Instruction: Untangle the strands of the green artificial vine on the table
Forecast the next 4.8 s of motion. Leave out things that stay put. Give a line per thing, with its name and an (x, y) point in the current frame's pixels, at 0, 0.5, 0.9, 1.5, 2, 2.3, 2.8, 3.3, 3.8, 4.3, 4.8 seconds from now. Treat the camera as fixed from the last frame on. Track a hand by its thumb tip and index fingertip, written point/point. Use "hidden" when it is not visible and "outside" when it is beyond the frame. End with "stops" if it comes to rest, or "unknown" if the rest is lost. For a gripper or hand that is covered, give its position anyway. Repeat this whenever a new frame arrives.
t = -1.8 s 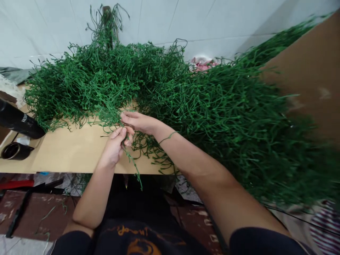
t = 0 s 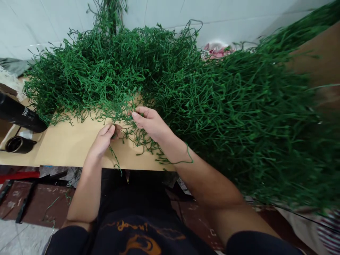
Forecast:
bunch of green artificial vine strands: (115, 112) (124, 100) (122, 98) (119, 97) (122, 94) (120, 94) (116, 95) (102, 87) (115, 93) (87, 88) (111, 91)
left hand: (117, 125)/(118, 129) (128, 103)/(130, 110) (127, 102)/(127, 107) (126, 101)/(124, 106) (126, 101)/(125, 105) (122, 100)/(126, 105) (121, 100)/(122, 105) (110, 96)/(109, 104) (119, 98)/(118, 107) (98, 90)/(102, 101) (122, 98)/(120, 105)
right hand: (129, 112)/(133, 117) (142, 119)/(143, 108) (144, 122)/(145, 116) (135, 128)/(145, 137) (125, 124)/(131, 120) (125, 120)/(130, 126) (135, 117)/(142, 125) (137, 131)/(143, 142) (124, 119)/(129, 119) (129, 136)/(135, 146) (148, 104)/(158, 91)

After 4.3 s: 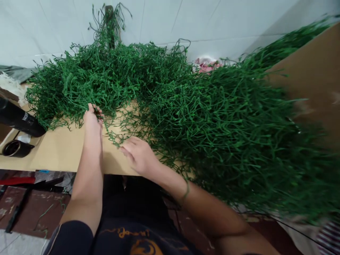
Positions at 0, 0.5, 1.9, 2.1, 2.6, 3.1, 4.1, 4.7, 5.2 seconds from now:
bunch of green artificial vine strands: (86, 96) (108, 98) (102, 96) (97, 95) (112, 102) (102, 98) (109, 102) (111, 105) (111, 106)
left hand: (96, 97)/(100, 107) (118, 105)/(117, 112) (108, 102)/(109, 110) (107, 101)/(109, 110) (120, 111)/(120, 114) (111, 107)/(113, 114) (110, 107)/(110, 115) (117, 115)/(115, 118) (117, 116)/(115, 120)
right hand: (124, 141)/(129, 150) (142, 112)/(152, 99) (123, 144)/(131, 153) (143, 131)/(143, 137) (126, 115)/(127, 120) (139, 125)/(130, 127) (118, 122)/(122, 134) (147, 105)/(143, 118) (150, 98)/(151, 97)

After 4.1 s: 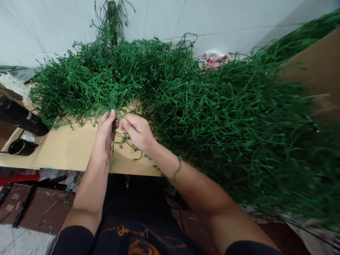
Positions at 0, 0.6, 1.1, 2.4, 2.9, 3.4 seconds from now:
bunch of green artificial vine strands: (110, 101) (113, 104) (112, 105) (111, 104) (96, 99) (94, 95)
left hand: (112, 107)/(112, 114) (119, 114)/(117, 117) (119, 116)/(117, 119) (118, 112)/(118, 120) (103, 104)/(104, 114) (102, 97)/(104, 107)
right hand: (120, 122)/(124, 134) (150, 104)/(146, 117) (154, 97)/(154, 95) (126, 130)/(131, 136) (134, 137)/(141, 146) (129, 142)/(135, 150)

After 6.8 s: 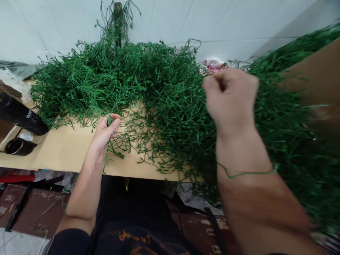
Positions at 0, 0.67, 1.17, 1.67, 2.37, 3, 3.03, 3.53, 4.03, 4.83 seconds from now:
bunch of green artificial vine strands: (104, 106) (106, 109) (93, 106) (101, 105) (103, 97) (111, 105) (111, 104) (112, 102) (107, 105) (107, 107)
left hand: (121, 118)/(120, 120) (115, 116)/(119, 121) (96, 110)/(99, 116) (108, 108)/(110, 114) (104, 102)/(104, 106) (127, 109)/(127, 117) (132, 114)/(130, 120) (138, 112)/(129, 122) (127, 120)/(119, 127) (129, 121)/(129, 122)
right hand: (204, 80)/(200, 88) (125, 116)/(125, 123) (151, 106)/(155, 116) unknown

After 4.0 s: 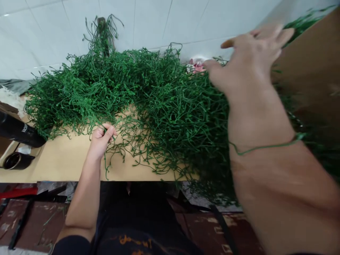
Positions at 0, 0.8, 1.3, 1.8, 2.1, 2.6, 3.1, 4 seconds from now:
bunch of green artificial vine strands: (97, 115) (98, 116) (100, 117) (98, 117) (99, 118) (105, 120) (106, 123) (104, 111)
left hand: (116, 127)/(111, 134) (120, 128)/(121, 128) (124, 128)/(121, 124) (123, 123)/(118, 126) (124, 125)/(122, 124) (129, 133)/(126, 136) (130, 137)/(131, 144) (113, 128)/(106, 124)
right hand: (153, 93)/(156, 100) (121, 129)/(128, 133) (123, 123)/(128, 126) (120, 126)/(126, 130) (118, 128)/(125, 132) (122, 125)/(127, 129) (168, 79)/(167, 99) (118, 116)/(126, 123)

